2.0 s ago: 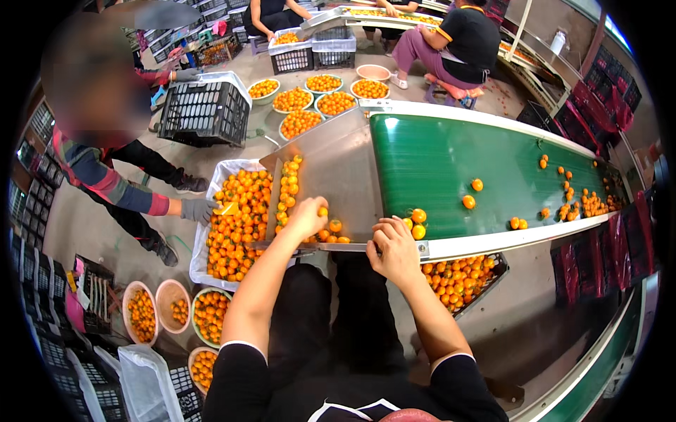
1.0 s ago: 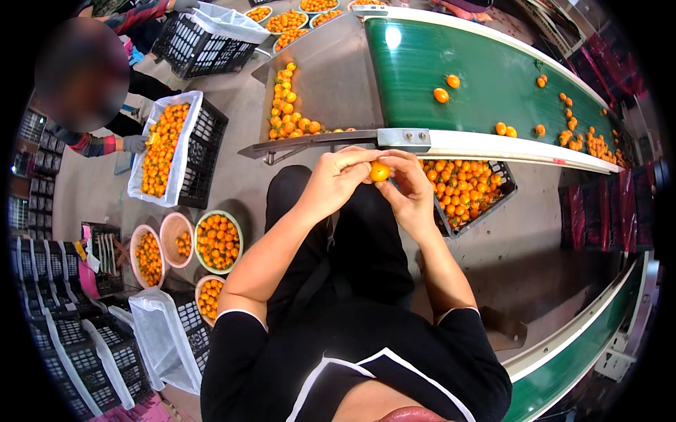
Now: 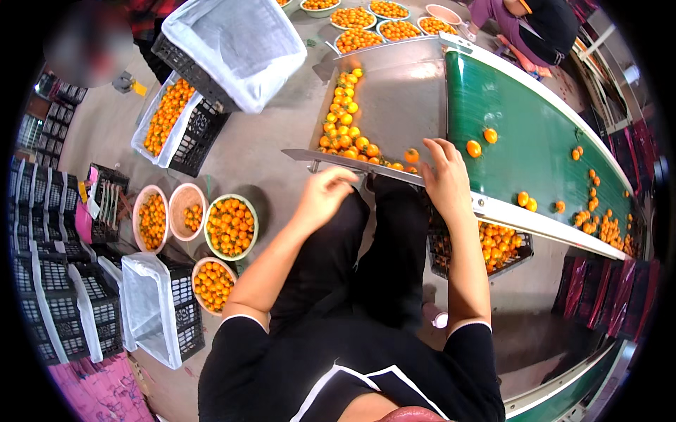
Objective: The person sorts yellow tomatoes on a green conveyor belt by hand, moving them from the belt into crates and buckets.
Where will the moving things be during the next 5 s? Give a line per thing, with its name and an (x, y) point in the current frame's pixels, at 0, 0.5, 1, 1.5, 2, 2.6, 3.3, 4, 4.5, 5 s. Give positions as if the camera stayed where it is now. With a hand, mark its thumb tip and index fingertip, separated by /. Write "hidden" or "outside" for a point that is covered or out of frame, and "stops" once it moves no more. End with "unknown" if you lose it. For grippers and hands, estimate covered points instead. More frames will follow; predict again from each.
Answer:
black crate with white liner: (232, 53) (235, 109) (244, 111) (232, 110) (269, 129) (257, 116) stops
left hand: (344, 188)/(351, 179) (255, 193)/(255, 197) (262, 173)/(265, 175) (237, 180)/(229, 175) (272, 190)/(269, 185) (252, 169)/(245, 155) (379, 148)/(381, 143) (329, 299)/(331, 294) (337, 322)/(337, 312) (340, 310)/(341, 304)
right hand: (427, 165)/(429, 145) (414, 153)/(420, 129) (420, 159)/(422, 135) (422, 170)/(422, 140) (425, 162)/(425, 137) (481, 172)/(483, 149) (495, 170)/(504, 145) (506, 169)/(514, 150) (509, 181)/(510, 149) (483, 203)/(476, 163)

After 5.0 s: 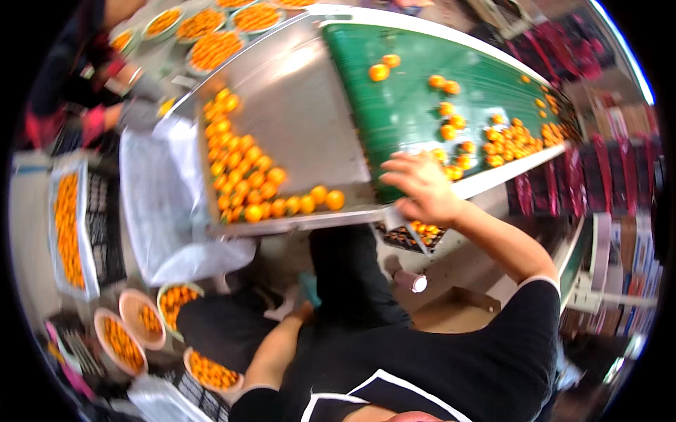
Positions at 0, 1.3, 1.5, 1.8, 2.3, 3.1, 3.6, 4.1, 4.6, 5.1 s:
left hand: (319, 306)/(315, 300) (319, 309)/(313, 303) (318, 307)/(313, 303) (318, 286)/(316, 283) (307, 269)/(304, 259) (423, 202)/(425, 174) (432, 183)/(440, 160) (427, 183)/(436, 164) (429, 182)/(436, 169) (430, 182)/(437, 170)
right hand: (401, 203)/(388, 180) (386, 225)/(373, 200) (391, 230)/(379, 209) (395, 216)/(386, 191) (459, 144)/(460, 116) (476, 177)/(476, 156) (477, 164)/(493, 143) (496, 146)/(508, 134) (454, 113)/(450, 94) (470, 134)/(465, 117)

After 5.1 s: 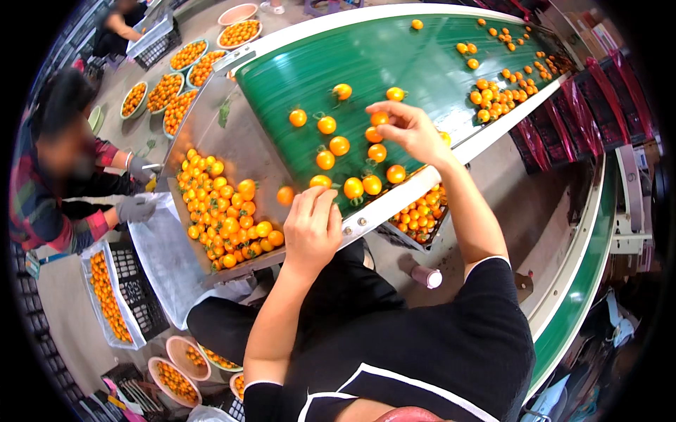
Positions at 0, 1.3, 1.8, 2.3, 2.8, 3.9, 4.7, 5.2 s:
narrow chute gate board: (185, 227) (185, 227) (185, 227) (185, 227) (185, 227) (185, 227) (191, 213) hidden
right hand: (378, 131)/(368, 114) (467, 104)/(477, 89) (431, 63)/(437, 47) (473, 87)/(487, 75) (479, 82)/(489, 79) (419, 138)/(418, 128) (364, 176)/(357, 153) (366, 177)/(360, 162)

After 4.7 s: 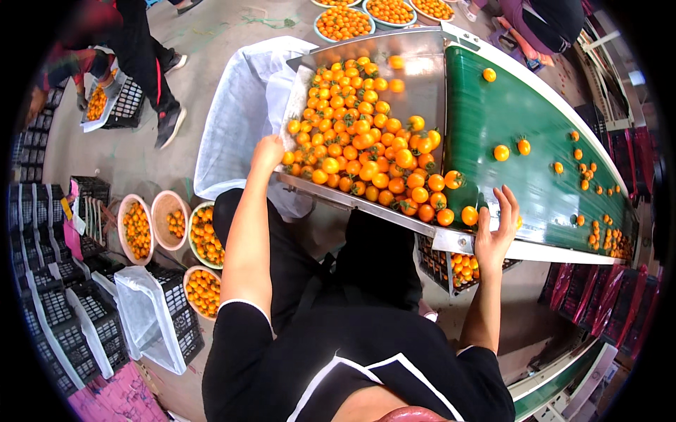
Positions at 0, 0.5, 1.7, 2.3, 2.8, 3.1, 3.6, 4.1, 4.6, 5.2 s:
yellow tomato: hidden hidden (571, 172) (546, 145) hidden hidden hidden hidden hidden hidden
yellow tomato: hidden hidden (624, 190) (624, 190) (624, 190) (624, 190) (624, 190) (624, 190) (624, 190) (541, 105)
left hand: (278, 140)/(277, 142) (350, 165)/(354, 155) (468, 237)/(480, 205) (457, 238)/(470, 209) (455, 240)/(468, 215) (453, 239)/(467, 216) (458, 237)/(472, 218) (461, 234)/(479, 219) (458, 226)/(463, 210) (450, 220)/(447, 214)
right hand: (485, 210)/(495, 190) (491, 212)/(496, 199) (543, 197)/(551, 187) (548, 145)/(548, 141) (542, 117)/(541, 110) (556, 140)/(557, 137) (577, 207)/(582, 203) (552, 206)/(557, 194) (543, 140)/(554, 133) (529, 98)/(539, 96)

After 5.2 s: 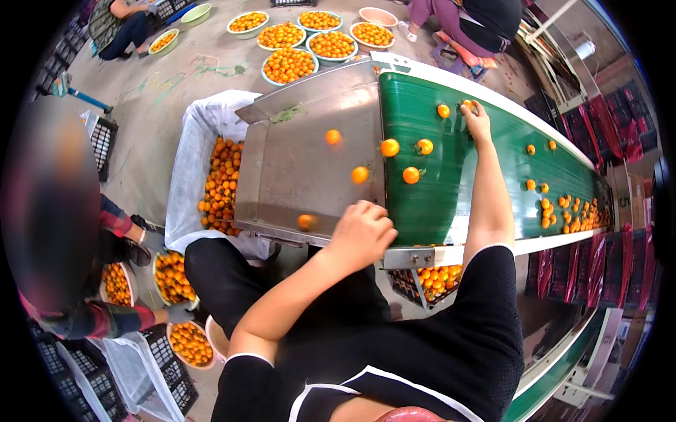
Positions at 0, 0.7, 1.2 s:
left hand: (390, 234)/(387, 229) (305, 206)/(304, 195) (249, 191)/(232, 190)
right hand: (458, 104)/(468, 99) (401, 186)/(395, 165) (425, 227)/(425, 206)

